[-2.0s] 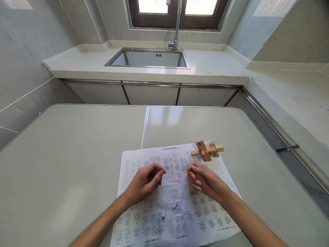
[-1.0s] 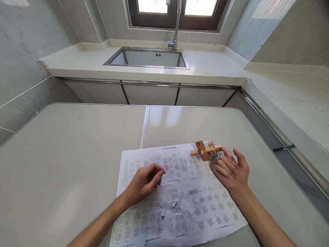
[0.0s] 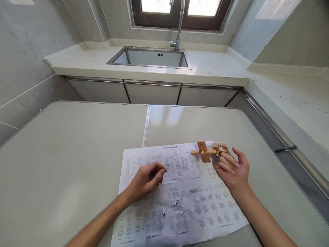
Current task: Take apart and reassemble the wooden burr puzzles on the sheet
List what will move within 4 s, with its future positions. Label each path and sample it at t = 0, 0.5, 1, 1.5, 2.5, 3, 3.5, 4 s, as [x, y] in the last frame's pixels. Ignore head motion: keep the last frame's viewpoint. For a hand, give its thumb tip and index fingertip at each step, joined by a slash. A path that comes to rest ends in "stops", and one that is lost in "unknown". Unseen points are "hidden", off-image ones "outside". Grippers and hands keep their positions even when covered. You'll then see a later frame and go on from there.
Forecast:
light wooden burr puzzle piece with slot: [218, 150] [234, 155] [171, 178] [159, 169] [160, 175] [156, 183] [158, 187] [158, 186]
left hand: [165, 171]/[166, 176] [165, 172]/[167, 176] [167, 206]/[175, 172] [166, 183]/[162, 160] [169, 193]/[166, 164] [165, 203]/[167, 178] [167, 213]/[167, 180] [165, 213]/[170, 175]
right hand: [231, 149]/[230, 148] [247, 152]/[252, 167] [181, 175]/[184, 190] [169, 172]/[166, 172] [168, 173]/[168, 191] [160, 190]/[161, 200] [158, 193]/[164, 203] [160, 194]/[165, 207]

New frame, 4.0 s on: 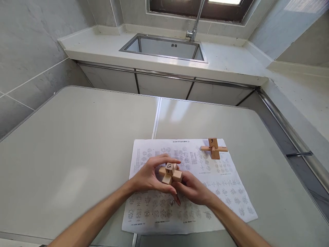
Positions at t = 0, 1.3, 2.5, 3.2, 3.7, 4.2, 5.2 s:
light wooden burr puzzle piece with slot: [170, 174] [170, 164] [172, 176] [173, 174] [173, 171] [169, 168] [163, 153]
left hand: [177, 198]/[181, 165] [178, 178]/[173, 153] [177, 206]/[179, 167] [184, 198]/[174, 164] [182, 192]/[174, 159] [181, 182]/[175, 156] [172, 163]/[164, 144]
right hand: [171, 181]/[175, 194] [184, 163]/[180, 163] [171, 181]/[178, 189] [178, 173]/[175, 173] [172, 176]/[172, 168] [174, 171]/[176, 175] [185, 162]/[185, 175]

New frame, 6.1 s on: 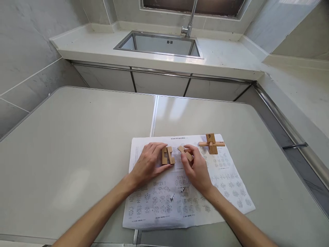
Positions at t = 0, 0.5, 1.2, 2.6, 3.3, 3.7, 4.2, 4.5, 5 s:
light wooden burr puzzle piece with slot: [164, 156] [160, 161] [146, 148] [140, 149] stops
light wooden notched puzzle piece: [170, 155] [165, 160] [149, 152] [145, 148] stops
light wooden notched puzzle piece: [186, 153] [170, 158] [153, 149] [150, 145] stops
brown wooden notched puzzle piece: [212, 143] [212, 143] [212, 143] [205, 142] [182, 161] [178, 174] [170, 160] [170, 160] [166, 157]
left hand: [171, 165]/[169, 148] [172, 167]/[173, 150] [154, 151]/[156, 143] [168, 170]/[172, 174] [172, 176]/[168, 158] [178, 208]/[184, 158] [172, 186]/[169, 145] [175, 185]/[169, 146] [174, 176]/[169, 145]
right hand: [183, 154]/[183, 149] [176, 162]/[171, 160] [177, 157]/[175, 159] [198, 140]/[195, 150] [174, 164]/[178, 174] [171, 180]/[176, 183] [173, 167]/[176, 178] [173, 166]/[176, 179] [171, 166]/[171, 169]

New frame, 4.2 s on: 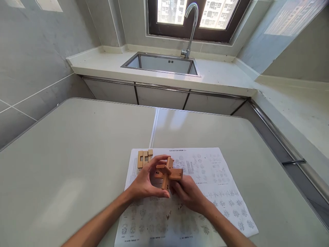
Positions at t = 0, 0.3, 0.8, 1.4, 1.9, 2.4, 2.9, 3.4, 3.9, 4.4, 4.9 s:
brown wooden notched puzzle piece: [169, 173] [169, 172] [166, 170] [165, 173] [163, 177] [168, 175] [171, 179] [162, 178] [156, 172] [155, 169] [155, 163]
brown wooden notched puzzle piece: hidden hidden hidden hidden [175, 173] [177, 170] [174, 159] [179, 152] [181, 148] [184, 150] [183, 153]
brown wooden puzzle piece with closed slot: hidden hidden hidden [171, 177] [173, 178] [173, 172] [178, 161] [183, 158] [183, 153] stops
left hand: [170, 201]/[169, 158] [173, 200]/[169, 158] [172, 190]/[168, 157] [179, 201]/[171, 160] [181, 206]/[172, 161] [180, 196]/[178, 173] [173, 181]/[175, 179] [166, 167]/[166, 170] [159, 160]/[157, 164] [162, 181]/[163, 160] [161, 176]/[161, 155]
right hand: [172, 180]/[175, 193] [172, 179]/[175, 193] [170, 179]/[170, 183] [180, 167]/[180, 180] [178, 168]/[177, 180] [180, 166]/[179, 180] [186, 160]/[187, 172] [190, 157]/[191, 167] [188, 157]/[189, 167] [187, 159]/[188, 167] [186, 160]/[186, 170]

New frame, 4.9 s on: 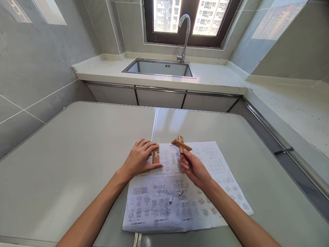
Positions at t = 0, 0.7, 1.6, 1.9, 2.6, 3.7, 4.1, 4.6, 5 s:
light wooden notched puzzle piece: hidden [150, 155] [145, 148] stops
brown wooden notched puzzle piece: [156, 154] [155, 153] [152, 147] stops
brown wooden notched puzzle piece: [181, 143] [174, 152] [171, 165] [169, 167] [170, 167] [172, 167] [172, 167] [173, 166] [169, 157]
brown wooden puzzle piece with closed slot: [182, 145] [176, 155] [177, 165] [178, 166] [179, 166] [179, 167] [180, 165] [181, 164] [184, 165]
left hand: [162, 166]/[161, 147] [162, 161]/[158, 145] [169, 167]/[174, 158] [170, 170]/[174, 162] [172, 173]/[172, 165] [171, 171]/[170, 167] [171, 170]/[168, 169] [170, 170]/[169, 168] [167, 163]/[167, 158]
right hand: [184, 149]/[184, 159] [179, 157]/[179, 166] [180, 157]/[179, 167] [181, 156]/[177, 156] [180, 157]/[174, 155] [178, 160]/[175, 154] [179, 160]/[175, 154] [182, 160]/[180, 152] [180, 155]/[180, 152]

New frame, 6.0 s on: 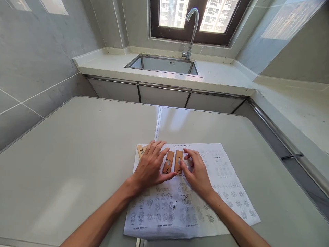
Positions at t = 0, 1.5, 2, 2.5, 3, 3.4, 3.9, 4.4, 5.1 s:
brown wooden notched puzzle piece: hidden hidden [160, 161] [160, 161] [160, 160] [159, 158] [156, 154] stops
brown wooden notched puzzle piece: [169, 162] [167, 161] [166, 157] [165, 157] [165, 154] [163, 152] stops
brown wooden puzzle piece with closed slot: [179, 162] [175, 160] [173, 159] [172, 156] [170, 152] [168, 150] stops
left hand: [176, 172]/[172, 151] [158, 152]/[162, 146] [167, 159]/[164, 147] [172, 167]/[168, 148] [171, 162]/[166, 146] [168, 158]/[164, 144] [176, 179]/[174, 183] stops
right hand: [182, 160]/[182, 151] [172, 171]/[172, 161] [175, 168]/[173, 160] [178, 167]/[174, 159] [179, 168]/[173, 158] [177, 170]/[171, 156] [179, 173]/[175, 177] stops

